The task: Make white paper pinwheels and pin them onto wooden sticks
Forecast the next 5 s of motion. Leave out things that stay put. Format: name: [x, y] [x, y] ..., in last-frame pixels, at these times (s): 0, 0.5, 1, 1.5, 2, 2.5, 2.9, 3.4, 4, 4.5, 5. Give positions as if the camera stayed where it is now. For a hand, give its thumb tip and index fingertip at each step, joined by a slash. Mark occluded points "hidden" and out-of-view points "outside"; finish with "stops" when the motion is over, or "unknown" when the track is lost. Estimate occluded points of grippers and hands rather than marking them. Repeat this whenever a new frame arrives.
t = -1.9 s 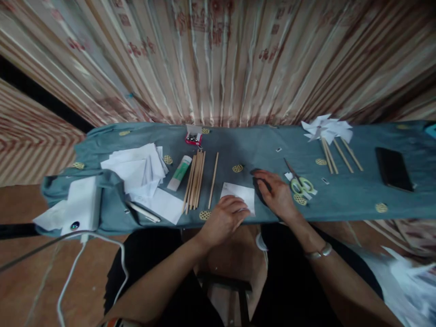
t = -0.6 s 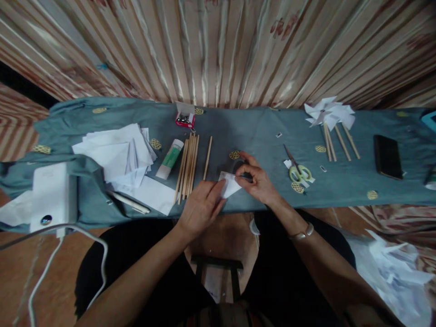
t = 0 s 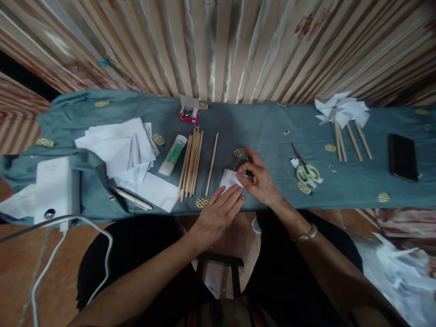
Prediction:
white paper square: [230, 182] [230, 181] [230, 181] [230, 181] [230, 181] [233, 181] [234, 182] [233, 182] [232, 185] [245, 168] [242, 179]
left hand: [234, 212]/[244, 200] [234, 214]/[243, 198] [235, 214]/[242, 196] [234, 214]/[242, 196] [234, 215]/[240, 195] [233, 213]/[239, 195] [222, 217]/[229, 203] [217, 221]/[223, 211] [217, 220]/[222, 211] [223, 206]/[232, 188] [244, 198]/[253, 189]
right hand: [238, 175]/[237, 175] [237, 175]/[236, 176] [237, 174]/[236, 175] [237, 174]/[235, 175] [237, 173]/[235, 174] [243, 181]/[246, 166] [254, 174]/[252, 165] [264, 170]/[253, 166] [247, 182]/[245, 184] [258, 180]/[255, 178] [259, 196]/[245, 191]

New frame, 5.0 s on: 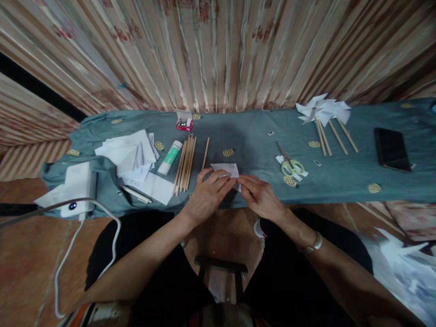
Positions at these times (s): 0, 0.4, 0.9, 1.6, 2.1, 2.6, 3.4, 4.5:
white paper square: [227, 174] [227, 181] [227, 187] [223, 184] stops
left hand: [228, 189]/[236, 182] [226, 191]/[227, 190] [221, 197]/[223, 196] [211, 193]/[215, 183] [211, 192]/[213, 177] [224, 206]/[231, 188] [226, 208]/[231, 188] [207, 208]/[214, 196]
right hand: [242, 187]/[231, 184] [245, 190]/[231, 185] [241, 193]/[233, 193] [233, 185]/[231, 188] [234, 183]/[232, 181] [233, 181]/[233, 180] [233, 181]/[233, 178] [246, 185]/[240, 176]

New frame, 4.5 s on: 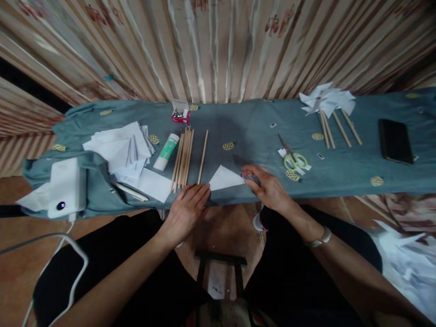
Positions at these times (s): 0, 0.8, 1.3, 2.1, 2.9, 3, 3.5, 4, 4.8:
white paper square: [225, 180] [224, 173] [225, 172] [239, 162] [245, 162] [246, 162] [237, 155] [229, 147] [204, 124]
green-handled scissors: [291, 156] [291, 156] [291, 156] [291, 156] [291, 156] [291, 156] [291, 156] [286, 155] [247, 170]
left hand: [207, 205]/[214, 192] [212, 190]/[208, 167] [224, 173]/[221, 171] [238, 160]/[232, 163] [242, 163]/[237, 166] [242, 163]/[237, 166] [231, 159]/[226, 160] [223, 152]/[218, 155] [196, 132]/[193, 141]
right hand: [247, 180]/[241, 171] [240, 180]/[240, 182] [248, 175]/[243, 174] [258, 150]/[263, 162] [270, 149]/[267, 154] [271, 148]/[269, 154] [290, 143]/[284, 143] [288, 159]/[291, 157] [250, 178]/[233, 171]

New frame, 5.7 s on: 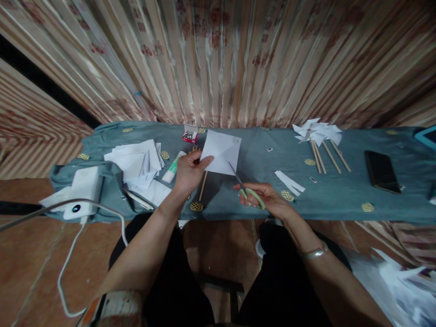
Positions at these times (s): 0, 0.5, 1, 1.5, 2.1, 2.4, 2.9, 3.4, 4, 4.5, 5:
white paper square: [221, 153] [221, 152] [221, 153] [222, 154] [223, 156] [223, 157] [224, 158] [225, 158] [223, 158] [227, 164] [236, 184]
green-handled scissors: [245, 189] [244, 189] [243, 189] [243, 189] [243, 188] [243, 188] [243, 189] [242, 188] [243, 189] [270, 171] [260, 174]
left hand: [214, 157]/[207, 166] [215, 157]/[209, 164] [215, 157]/[209, 164] [217, 159]/[213, 162] [217, 160]/[214, 164] [218, 161]/[214, 162] [217, 162]/[214, 164] [218, 162]/[215, 164] [217, 162]/[214, 165] [221, 168]/[218, 167] [229, 178]/[227, 167]
right hand: [242, 199]/[233, 189] [242, 200]/[233, 190] [240, 199]/[234, 190] [240, 199]/[233, 190] [240, 199]/[234, 191] [240, 200]/[234, 191] [240, 200]/[234, 191] [240, 200]/[235, 191] [238, 201]/[234, 194] [262, 178]/[257, 171] [249, 188]/[250, 176]

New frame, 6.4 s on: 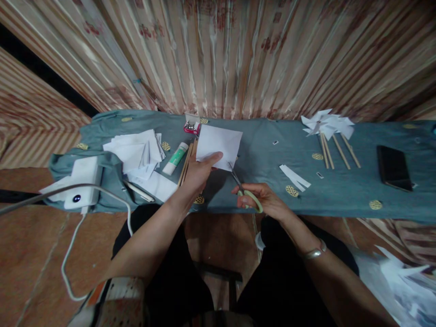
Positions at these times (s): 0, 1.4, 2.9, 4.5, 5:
white paper square: [219, 148] [220, 149] [226, 154] [226, 153] [220, 148]
green-handled scissors: [243, 189] [244, 188] [244, 187] [243, 187] [250, 183]
left hand: [223, 153]/[217, 149] [224, 157]/[216, 147] [229, 161]/[223, 159] [229, 161]/[222, 158] [224, 156]/[215, 145]
right hand: [238, 201]/[232, 196] [237, 202]/[234, 194] [237, 198]/[234, 193] [236, 202]/[235, 194] [242, 195]/[241, 189]

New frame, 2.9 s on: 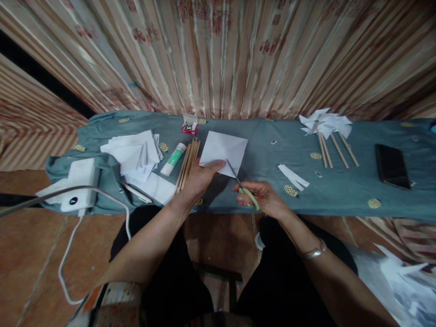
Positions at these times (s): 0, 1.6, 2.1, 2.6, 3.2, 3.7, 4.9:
white paper square: [223, 154] [224, 153] [218, 148] [234, 163] [237, 168] [233, 157] [225, 146]
green-handled scissors: [242, 187] [241, 187] [249, 183] [267, 160] [261, 163] [259, 162] [247, 183]
left hand: [227, 162]/[221, 160] [227, 161]/[220, 158] [222, 156]/[213, 146] [231, 172]/[226, 171] [232, 169]/[231, 170] [230, 160]/[228, 161] [221, 151]/[220, 154]
right hand: [235, 199]/[233, 193] [234, 202]/[234, 195] [240, 195]/[239, 190] [259, 160]/[254, 163] [248, 173]/[250, 168] [250, 164]/[248, 170] [243, 193]/[235, 190]

